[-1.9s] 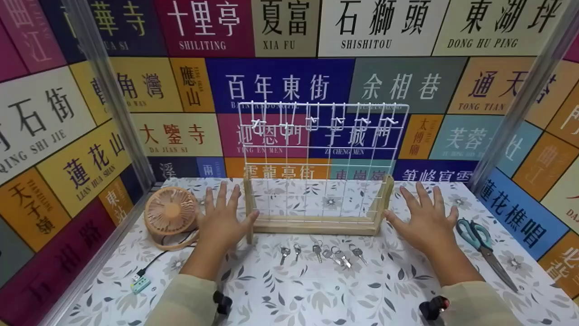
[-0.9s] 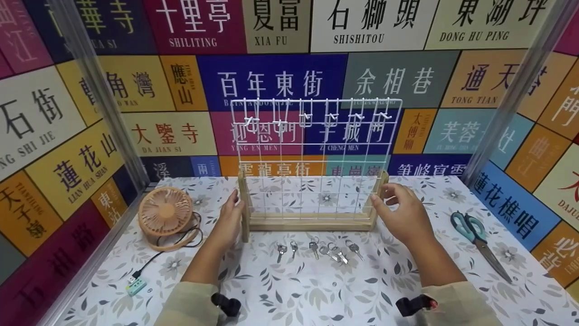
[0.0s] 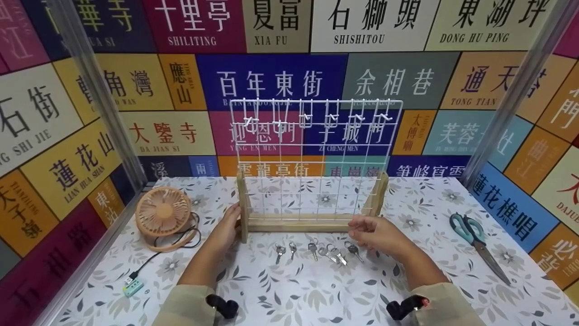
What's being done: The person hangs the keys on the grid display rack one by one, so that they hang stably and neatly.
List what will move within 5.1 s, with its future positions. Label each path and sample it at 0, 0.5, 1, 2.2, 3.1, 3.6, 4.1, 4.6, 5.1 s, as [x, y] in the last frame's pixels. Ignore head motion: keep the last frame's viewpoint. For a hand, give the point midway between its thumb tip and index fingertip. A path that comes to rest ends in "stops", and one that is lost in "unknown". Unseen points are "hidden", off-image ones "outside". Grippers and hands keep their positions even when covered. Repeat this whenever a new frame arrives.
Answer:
dark metal key on ring: [355, 251] [355, 251] [353, 252] [354, 252] [346, 241] [311, 218] [278, 180] [247, 149] [247, 140]
right hand: [354, 225] [353, 237] [350, 242] [356, 238] [353, 227] [320, 203] [284, 161] [257, 134] [255, 125]

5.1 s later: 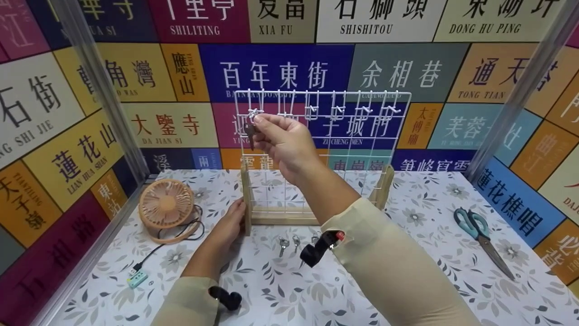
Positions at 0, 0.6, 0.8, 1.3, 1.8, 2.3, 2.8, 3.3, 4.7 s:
right hand: [260, 117] [277, 134] [293, 154] [330, 190] [350, 201] [343, 223] [339, 234] [339, 239] [346, 241]

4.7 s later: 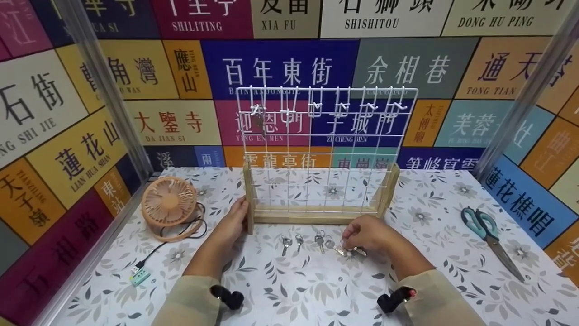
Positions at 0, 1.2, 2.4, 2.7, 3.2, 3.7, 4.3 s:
long silver key on ring: [356, 250] [330, 217] [290, 135] [289, 134] [289, 126] stops
right hand: [350, 240] [339, 204] [298, 118] [297, 118] [305, 127] [327, 174] [341, 200]

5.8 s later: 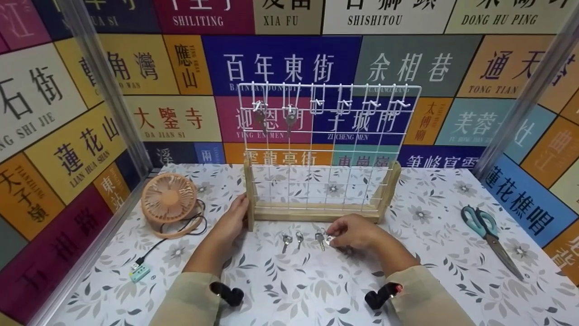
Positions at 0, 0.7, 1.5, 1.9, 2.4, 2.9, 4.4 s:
silver key on ring: [334, 243] [341, 246] [327, 212] [325, 181] [325, 132] [323, 118] [316, 115]
right hand: [335, 236] [337, 230] [335, 199] [333, 166] [332, 119] [332, 105] [329, 189]

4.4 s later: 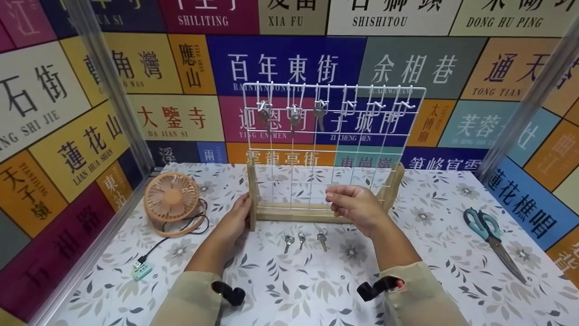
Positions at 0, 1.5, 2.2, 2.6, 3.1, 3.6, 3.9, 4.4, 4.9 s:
silver key on ring: [322, 239] [322, 239] [322, 240] [323, 231] [330, 205] [341, 175] [351, 148] [355, 121] [352, 121]
right hand: [332, 190] [332, 226] [331, 227] [333, 217] [340, 196] [350, 161] [360, 131] [365, 107] [361, 108]

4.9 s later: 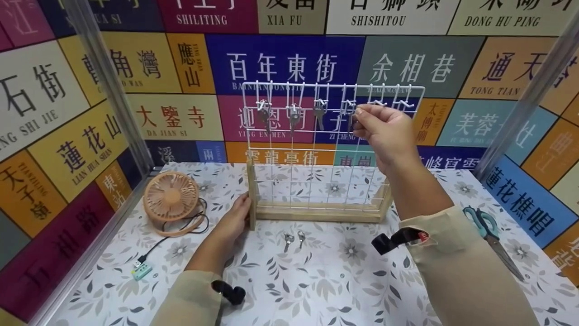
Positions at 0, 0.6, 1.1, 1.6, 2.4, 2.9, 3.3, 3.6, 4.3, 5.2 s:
small silver key on ring: [301, 239] [301, 239] [301, 239] [301, 239] [301, 239] [302, 239] [302, 240] [305, 225] [328, 191] [379, 121]
right hand: [360, 107] [352, 133] [316, 183] [309, 205] [307, 228] [306, 229] [306, 227] [312, 214] [337, 175] [390, 110]

